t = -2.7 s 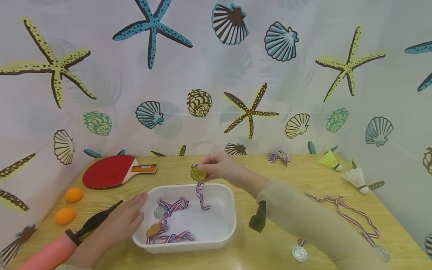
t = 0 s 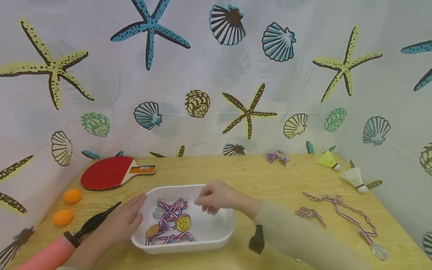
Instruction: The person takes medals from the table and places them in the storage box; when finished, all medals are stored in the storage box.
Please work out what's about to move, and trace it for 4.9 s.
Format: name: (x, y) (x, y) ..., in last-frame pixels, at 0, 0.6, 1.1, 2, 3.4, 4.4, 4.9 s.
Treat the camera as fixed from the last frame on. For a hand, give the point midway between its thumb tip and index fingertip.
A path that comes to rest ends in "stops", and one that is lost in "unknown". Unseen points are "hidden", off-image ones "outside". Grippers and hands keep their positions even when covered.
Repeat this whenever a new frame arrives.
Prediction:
silver medal with striped ribbon: (298, 259) (298, 259) (298, 259) (298, 249) (304, 190) (279, 151) (259, 153)
right hand: (189, 198) (250, 194) (276, 232) (279, 239) (287, 182) (266, 147) (247, 146)

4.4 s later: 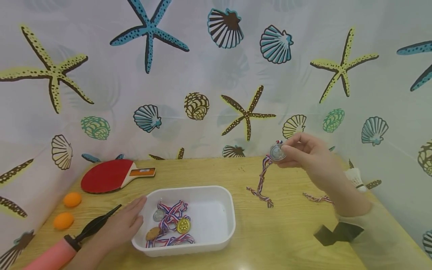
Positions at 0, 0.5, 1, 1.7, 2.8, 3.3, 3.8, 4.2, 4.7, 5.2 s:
silver medal with striped ribbon: (277, 152) (257, 154) (234, 156) (205, 170) (201, 210) (199, 218) (196, 213) (193, 212) (195, 216) (194, 220)
right hand: (265, 149) (246, 148) (223, 148) (196, 161) (189, 200) (190, 205) (189, 202) (188, 203) (190, 202) (198, 192)

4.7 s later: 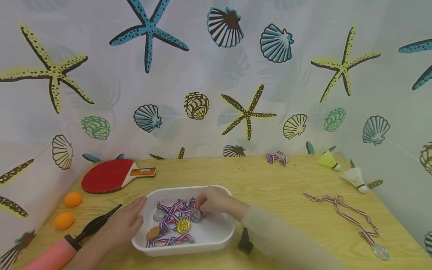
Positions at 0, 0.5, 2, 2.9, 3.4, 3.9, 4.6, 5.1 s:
silver medal with striped ribbon: (380, 252) (380, 252) (380, 252) (379, 251) (379, 252) (366, 215) (347, 161) (321, 128)
right hand: (191, 202) (199, 192) (343, 224) (348, 241) (348, 241) unknown

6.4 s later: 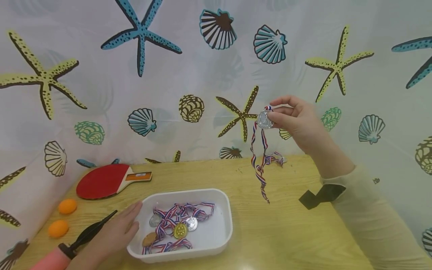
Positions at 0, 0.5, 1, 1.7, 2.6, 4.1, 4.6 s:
silver medal with striped ribbon: (265, 119) (231, 140) (212, 194) (214, 226) (203, 243) stops
right hand: (252, 114) (222, 133) (202, 181) (201, 211) (185, 224) (193, 222) (216, 175)

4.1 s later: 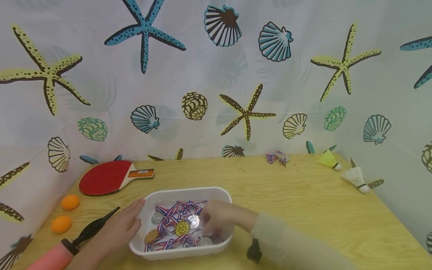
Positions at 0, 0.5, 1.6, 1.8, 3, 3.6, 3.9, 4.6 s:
silver medal with striped ribbon: (281, 158) (281, 158) (281, 158) (281, 157) (280, 170) (280, 171) (281, 171) (285, 147)
right hand: (196, 220) (219, 173) (266, 160) (265, 160) (266, 160) (264, 165) (267, 160) (268, 142)

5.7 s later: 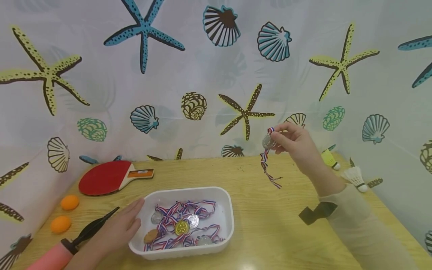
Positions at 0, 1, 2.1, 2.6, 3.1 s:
silver medal with striped ribbon: (269, 142) (220, 171) (213, 204) (210, 215) (210, 214)
right hand: (255, 135) (212, 162) (203, 192) (199, 201) (199, 200)

